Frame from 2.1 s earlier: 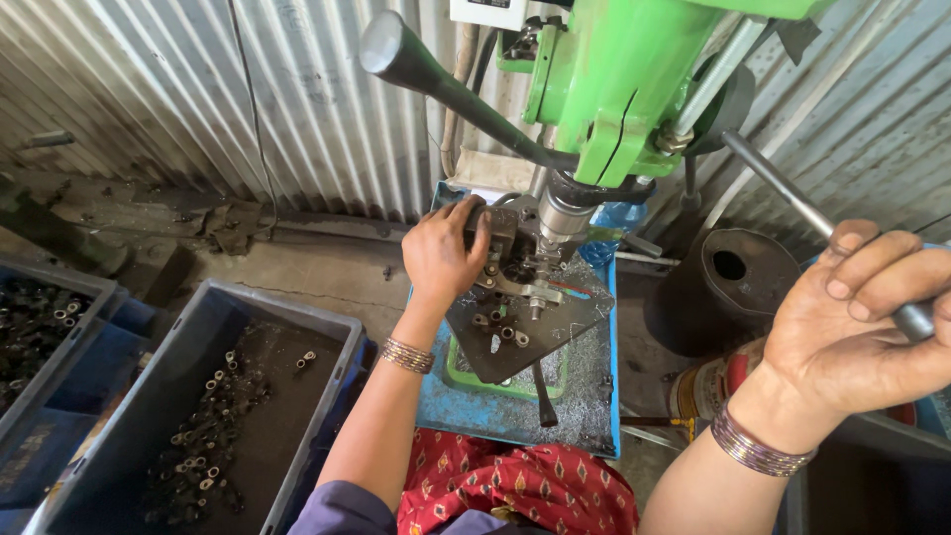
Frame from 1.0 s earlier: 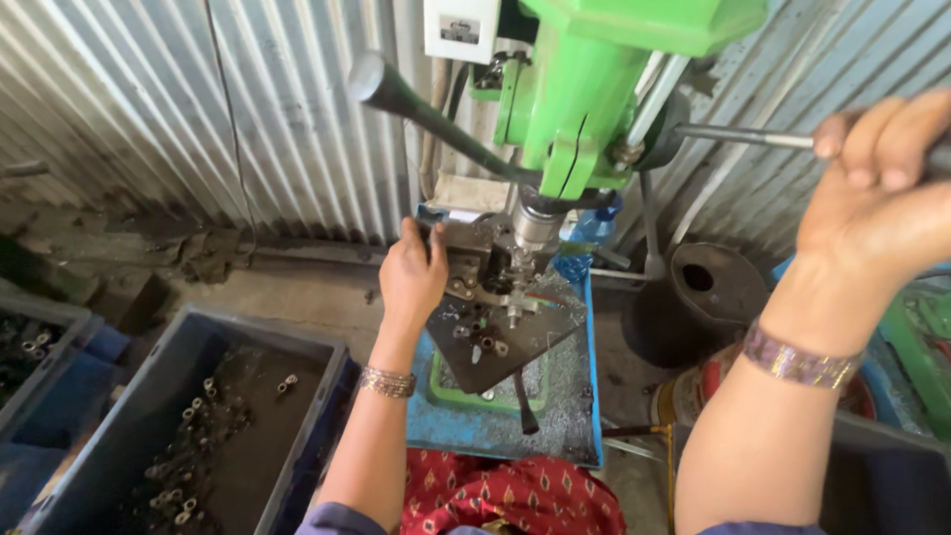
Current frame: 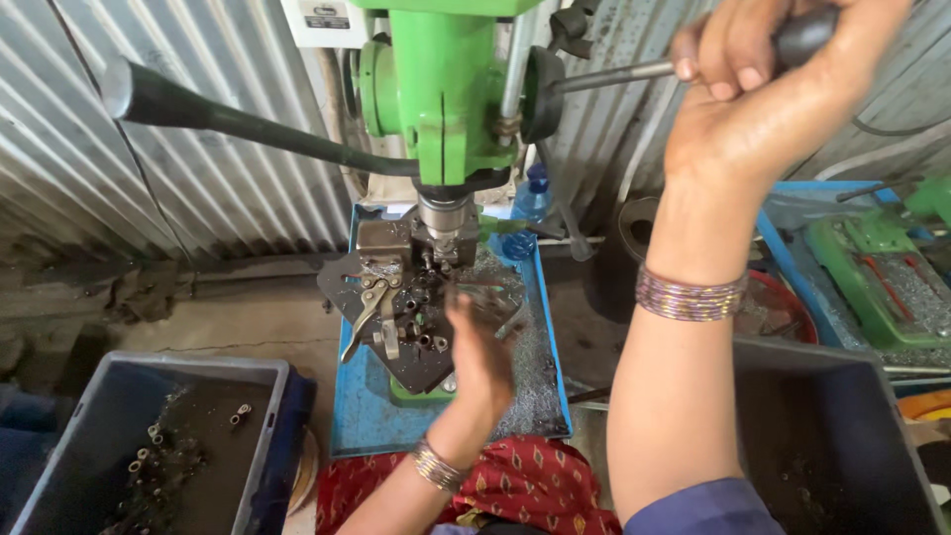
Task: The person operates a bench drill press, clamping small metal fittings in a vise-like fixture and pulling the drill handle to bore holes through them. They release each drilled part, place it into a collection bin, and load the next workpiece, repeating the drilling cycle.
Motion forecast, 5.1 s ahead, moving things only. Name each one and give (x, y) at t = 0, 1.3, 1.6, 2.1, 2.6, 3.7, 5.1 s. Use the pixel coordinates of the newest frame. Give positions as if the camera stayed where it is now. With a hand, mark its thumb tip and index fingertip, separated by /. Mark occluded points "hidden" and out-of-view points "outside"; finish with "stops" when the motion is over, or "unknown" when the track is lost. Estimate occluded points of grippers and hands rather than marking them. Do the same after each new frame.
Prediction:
drill press feed handle: (669, 68) (667, 65) (670, 66) (667, 67) (670, 65) (656, 109) (636, 143)
metal toggle clamp: (374, 302) (374, 302) (374, 302) (374, 302) (374, 302) (397, 286) (392, 286)
small metal fitting: hidden (442, 343) (457, 316) (448, 293) (443, 270) stops
left hand: (462, 300)/(468, 285) (458, 376)/(461, 342) (464, 351)/(473, 325) (452, 292)/(451, 275) (443, 271)/(436, 260) (371, 233)/(357, 210) (361, 227)/(356, 212)
right hand: outside/(771, 68) (864, 5)/(786, 50) (873, 5)/(793, 44) (870, 0)/(792, 21) (861, 11)/(791, 28) (813, 102)/(739, 133) (761, 191)/(706, 208)

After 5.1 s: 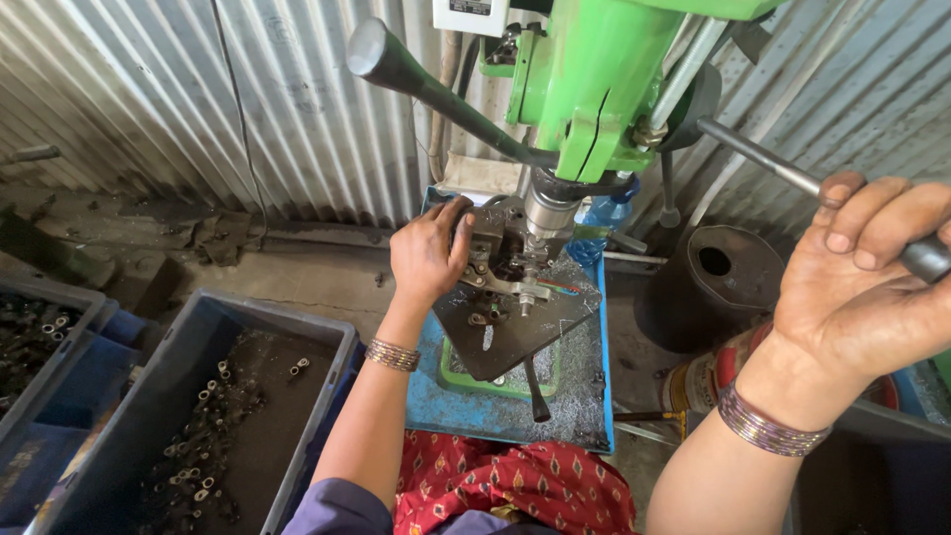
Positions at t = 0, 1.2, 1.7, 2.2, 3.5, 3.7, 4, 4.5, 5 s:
drill press feed handle: (795, 177) (792, 188) (794, 190) (789, 192) (786, 198) (780, 200) (776, 203) (743, 225) (835, 124)
metal toggle clamp: (484, 278) (484, 280) (483, 281) (482, 281) (485, 280) (483, 279) (483, 279) (483, 279) (461, 294)
left hand: (469, 216)/(464, 200) (467, 217)/(463, 199) (467, 218)/(463, 200) (466, 217)/(462, 200) (470, 216)/(466, 199) (468, 216)/(463, 198) (467, 217)/(462, 198) (464, 215)/(457, 200) (437, 289)/(430, 291)
right hand: (943, 250)/(868, 258) (939, 261)/(874, 272) (939, 265)/(876, 278) (934, 269)/(878, 282) (921, 274)/(875, 292) (915, 276)/(871, 294) (908, 276)/(867, 296) (859, 305)/(823, 320) outside

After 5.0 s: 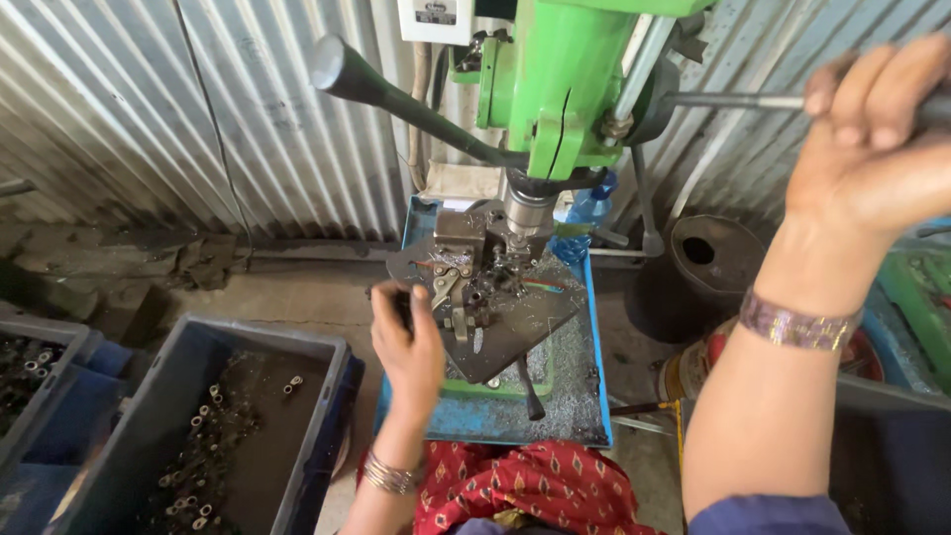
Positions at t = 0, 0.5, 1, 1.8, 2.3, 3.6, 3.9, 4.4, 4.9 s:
drill press feed handle: (788, 103) (796, 87) (786, 89) (788, 87) (794, 88) (792, 95) (788, 97) (762, 152) (761, 159)
metal toggle clamp: (449, 291) (449, 291) (449, 291) (449, 291) (449, 291) (449, 291) (475, 288) stops
small metal fitting: hidden hidden hidden (462, 347) (541, 323) (512, 276) stops
left hand: (424, 290)/(417, 293) (490, 276)/(506, 259) (707, 379)/(713, 374) (479, 345)/(449, 329) (533, 319)/(537, 311) (534, 308)/(495, 268) (452, 243)/(419, 203) (467, 230)/(444, 203) (461, 227)/(443, 202)
right hand: outside/(902, 93) outside/(932, 70) outside/(912, 103) outside/(929, 60) outside/(936, 70) outside/(930, 71) outside/(922, 79) outside/(870, 183) (931, 217)/(841, 216)

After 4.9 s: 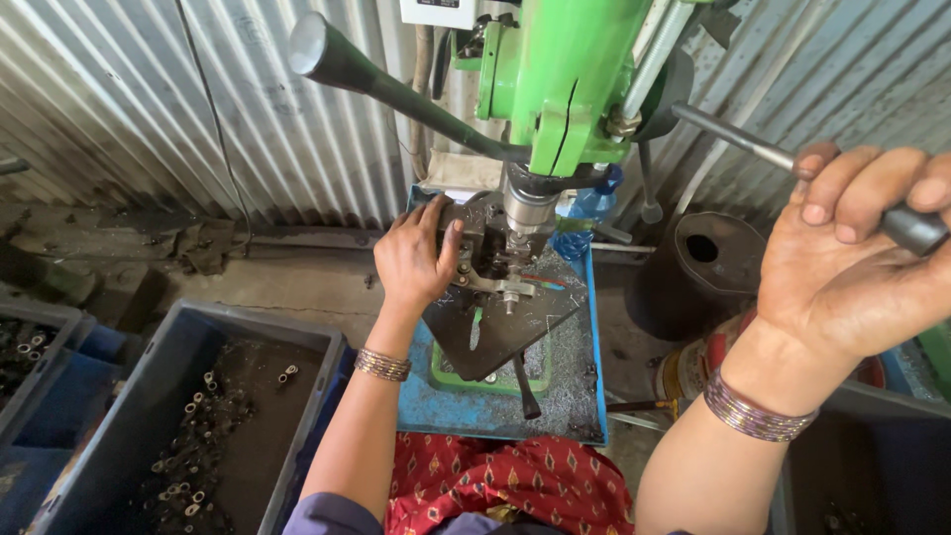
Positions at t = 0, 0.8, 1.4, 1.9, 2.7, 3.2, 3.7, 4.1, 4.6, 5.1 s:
drill press feed handle: (780, 159) (771, 163) (768, 167) (766, 170) (761, 178) (754, 180) (752, 182) (749, 185) (725, 208) (809, 78)
metal toggle clamp: (471, 278) (472, 277) (472, 277) (472, 276) (472, 277) (471, 276) (472, 276) (472, 274) (472, 275) (444, 287)
left hand: (459, 221)/(441, 195) (456, 218)/(441, 193) (456, 219)/(441, 194) (457, 219)/(441, 192) (457, 219)/(441, 192) (456, 219)/(440, 194) (457, 218)/(442, 194) (457, 218)/(441, 193) (453, 217)/(434, 198) (501, 314)/(492, 298)
right hand: outside/(864, 224) (942, 238)/(853, 237) (931, 244)/(849, 246) (927, 249)/(848, 253) (917, 254)/(845, 263) (908, 255)/(840, 268) (903, 254)/(841, 270) (897, 255)/(840, 275) (831, 283)/(791, 295) outside/(949, 85)

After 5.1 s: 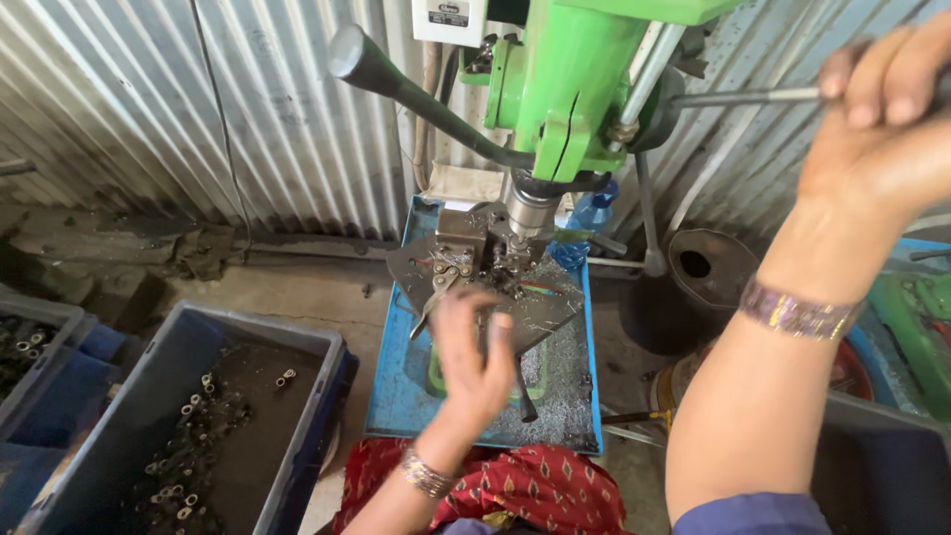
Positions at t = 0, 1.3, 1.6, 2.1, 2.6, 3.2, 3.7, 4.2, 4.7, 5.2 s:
drill press feed handle: (795, 95) (798, 96) (801, 95) (802, 95) (803, 97) (813, 114) (778, 166) (769, 171) (763, 175) (760, 178)
metal toggle clamp: (443, 290) (443, 290) (443, 290) (443, 290) (443, 290) (471, 282) stops
small metal fitting: hidden (503, 283) (559, 300) (514, 278) stops
left hand: (503, 315)/(494, 300) (518, 319)/(518, 291) (566, 311)/(552, 294) (513, 281)/(512, 269) (527, 308)/(532, 288) (467, 230)/(442, 203) (456, 222)/(443, 202) stops
right hand: outside/(922, 103) outside/(948, 113) outside/(946, 110) outside/(944, 107) outside/(939, 109) outside/(902, 147) (919, 213)/(852, 249) (897, 231)/(837, 261) (891, 237)/(835, 264) (891, 244)/(838, 270)

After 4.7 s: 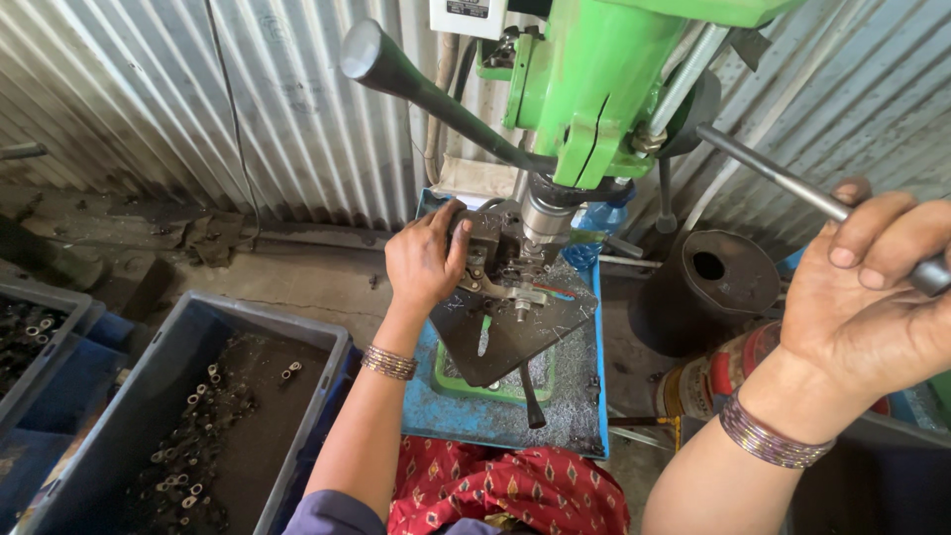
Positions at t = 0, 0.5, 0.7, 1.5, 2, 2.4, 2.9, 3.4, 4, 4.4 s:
drill press feed handle: (804, 192) (801, 195) (798, 196) (791, 204) (785, 204) (782, 212) (775, 215) (769, 218) (787, 217) (882, 107)
metal toggle clamp: (483, 285) (483, 286) (483, 287) (483, 287) (482, 287) (482, 287) (484, 286) (483, 287) (477, 287) (453, 298)
left hand: (466, 221)/(456, 202) (466, 221)/(456, 201) (465, 222)/(457, 202) (465, 222)/(458, 202) (465, 222)/(458, 203) (465, 223)/(458, 205) (466, 221)/(458, 204) (464, 221)/(458, 205) (449, 231)/(429, 227) (511, 312)/(524, 294)
right hand: (947, 266)/(880, 291) (946, 274)/(883, 297) (944, 274)/(882, 298) (940, 283)/(886, 304) (936, 285)/(883, 306) (930, 290)/(881, 309) (928, 292)/(882, 310) (908, 297)/(871, 315) (943, 271)/(913, 281) outside

